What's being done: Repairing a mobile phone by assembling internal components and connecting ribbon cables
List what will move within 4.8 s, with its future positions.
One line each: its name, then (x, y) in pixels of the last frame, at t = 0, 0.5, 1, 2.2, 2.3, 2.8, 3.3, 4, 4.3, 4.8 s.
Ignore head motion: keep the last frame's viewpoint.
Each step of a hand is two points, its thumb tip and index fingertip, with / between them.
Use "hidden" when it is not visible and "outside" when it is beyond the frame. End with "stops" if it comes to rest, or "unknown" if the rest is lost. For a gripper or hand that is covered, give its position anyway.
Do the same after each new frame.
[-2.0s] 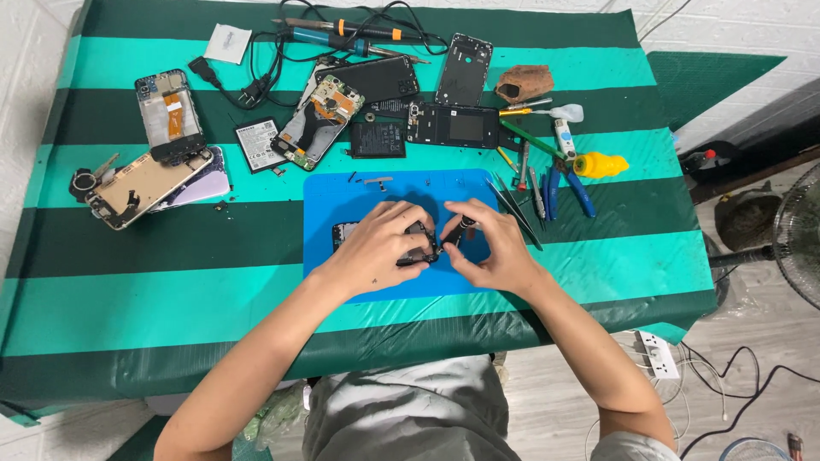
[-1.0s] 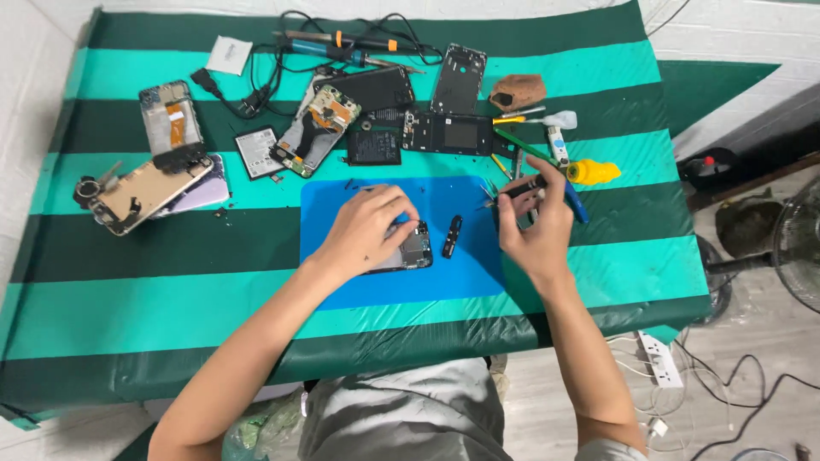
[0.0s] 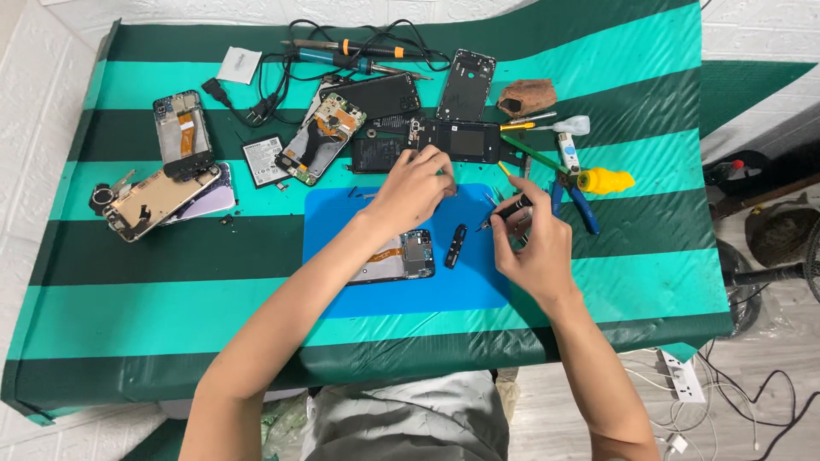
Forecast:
black precision screwdriver: (507, 210) (467, 199) (440, 227) (440, 229) (440, 230) (434, 241) stops
left hand: (450, 191)/(447, 192) (415, 279)/(402, 234) (412, 284)/(406, 231) (404, 283)/(404, 236) stops
right hand: (499, 217)/(511, 180) (454, 212)/(454, 171) (426, 234)/(422, 208) (430, 232)/(426, 206) (430, 232)/(426, 208) (421, 240)/(418, 222) (422, 247)/(420, 230) (427, 249)/(416, 225) (428, 252)/(415, 219) (437, 253)/(415, 215)

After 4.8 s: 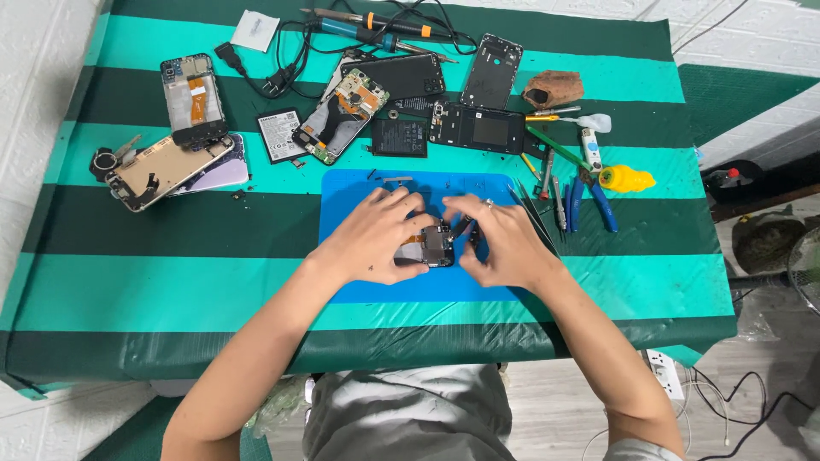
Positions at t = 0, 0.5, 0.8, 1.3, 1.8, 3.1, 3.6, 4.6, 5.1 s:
black precision screwdriver: (461, 227) (470, 221) (467, 221) (462, 226) (460, 229) (469, 219) (469, 217) (525, 168) (524, 163)
left hand: (426, 269)/(427, 225) (425, 270)/(425, 228) (426, 270)/(425, 229) (426, 270)/(426, 225) (427, 270)/(427, 225) (427, 270)/(425, 228) (427, 270)/(425, 228) (438, 275)/(454, 185) (468, 261)/(486, 156)
right hand: (462, 242)/(445, 202) (459, 226)/(455, 195) (457, 225)/(452, 194) (449, 229)/(442, 202) (452, 238)/(441, 208) (457, 224)/(453, 194) (457, 224)/(453, 194) (515, 169)/(538, 140) (513, 165)/(534, 142)

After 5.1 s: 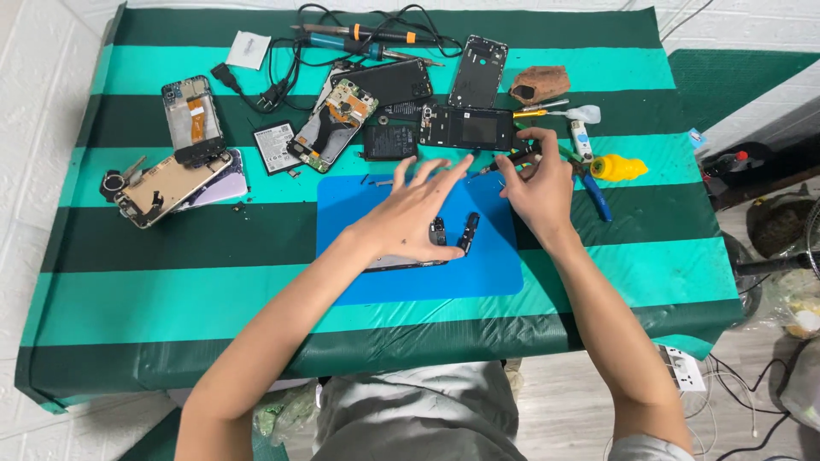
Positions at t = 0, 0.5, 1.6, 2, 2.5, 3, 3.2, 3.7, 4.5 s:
opened black phone with orange ribbon cable: (402, 257) (402, 257) (407, 242) (406, 242) (409, 244) (405, 229) (405, 235) (404, 247) (405, 246)
black precision screwdriver: (510, 158) (521, 158) (484, 193) (466, 204) (507, 187) (487, 187) (486, 194) (463, 213) (454, 213)
left hand: (460, 257)/(471, 153) (475, 247)/(484, 153) (428, 276)/(424, 217) (427, 272)/(423, 218) (424, 268)/(427, 220) (422, 250)/(421, 204) (420, 260)/(419, 213) (418, 274)/(418, 225) (419, 271)/(417, 224)
right hand: (500, 161)/(518, 136) (504, 157)/(520, 135) (468, 196)/(479, 167) (457, 202)/(459, 180) (494, 195)/(484, 160) (474, 188)/(469, 171) (473, 186)/(475, 171) (448, 211)/(450, 193) (434, 212)/(443, 193)

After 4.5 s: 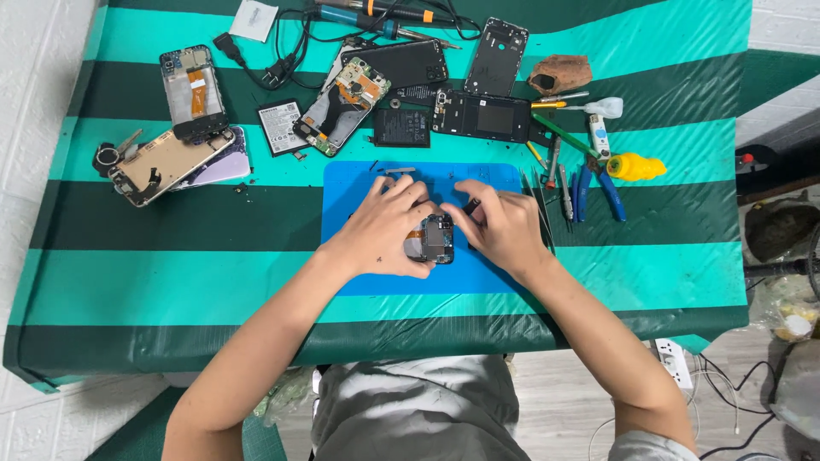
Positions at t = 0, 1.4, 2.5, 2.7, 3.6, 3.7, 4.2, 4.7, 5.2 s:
right hand: (448, 206)/(459, 186) (447, 207)/(455, 188) (454, 212)/(465, 207) (457, 221)/(470, 204) (450, 222)/(468, 204) (450, 216)/(468, 203) (455, 210)/(467, 206) (454, 215)/(464, 211) (459, 216)/(465, 212)

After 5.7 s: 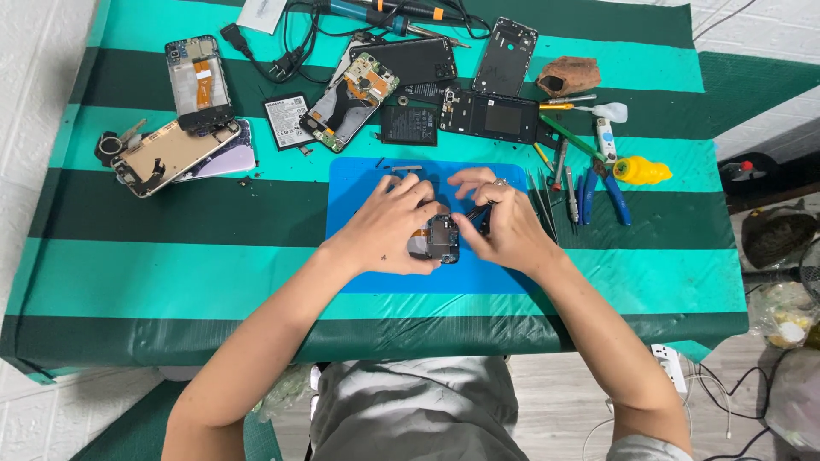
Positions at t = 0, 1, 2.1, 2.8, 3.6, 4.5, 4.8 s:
opened black phone with orange ribbon cable: (419, 238) (418, 239) (417, 239) (417, 238) (416, 239) (438, 246) (438, 246)
black precision screwdriver: (478, 211) (479, 207) (482, 203) (482, 203) (504, 191) (546, 152) (545, 153)
left hand: (436, 265)/(434, 218) (435, 265)/(434, 218) (436, 266)/(434, 218) (436, 265)/(435, 218) (436, 267)/(437, 218) (465, 272)/(464, 216) (485, 270)/(490, 205)
right hand: (461, 211)/(475, 207) (466, 209)/(466, 186) (472, 206)/(473, 178) (470, 207)/(471, 179) (487, 196)/(500, 162) (534, 154)/(553, 125) (533, 155)/(550, 127)

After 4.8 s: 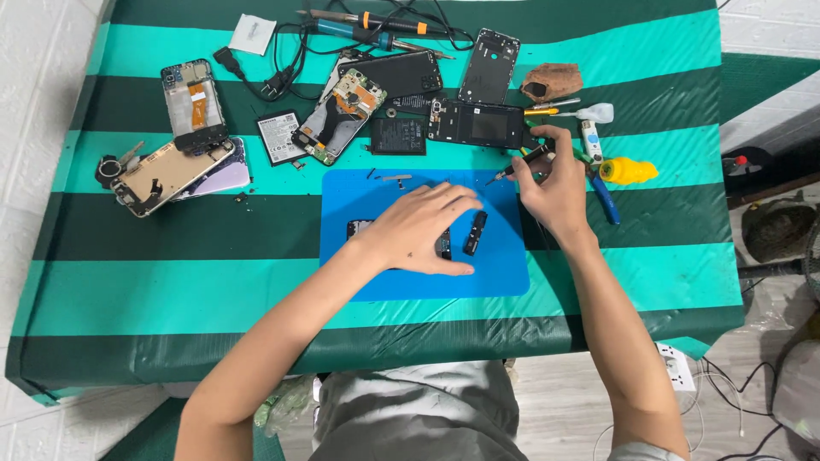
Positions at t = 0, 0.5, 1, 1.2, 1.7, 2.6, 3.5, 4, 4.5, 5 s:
black precision screwdriver: (529, 158) (532, 158) (533, 156) (541, 153) (522, 164) (472, 203) (460, 205) stops
left hand: (475, 274)/(478, 210) (492, 259)/(499, 175) (492, 258)/(500, 167) (489, 257)/(496, 169) (441, 259)/(444, 204) (435, 272)/(433, 220) stops
right hand: (518, 159)/(532, 132) (517, 160)/(531, 132) (522, 157)/(536, 130) (528, 156)/(543, 128) (509, 167)/(524, 136) (458, 202)/(460, 186) (451, 206)/(451, 183) (450, 224)/(445, 192) (450, 215)/(448, 192) (455, 220)/(450, 195)

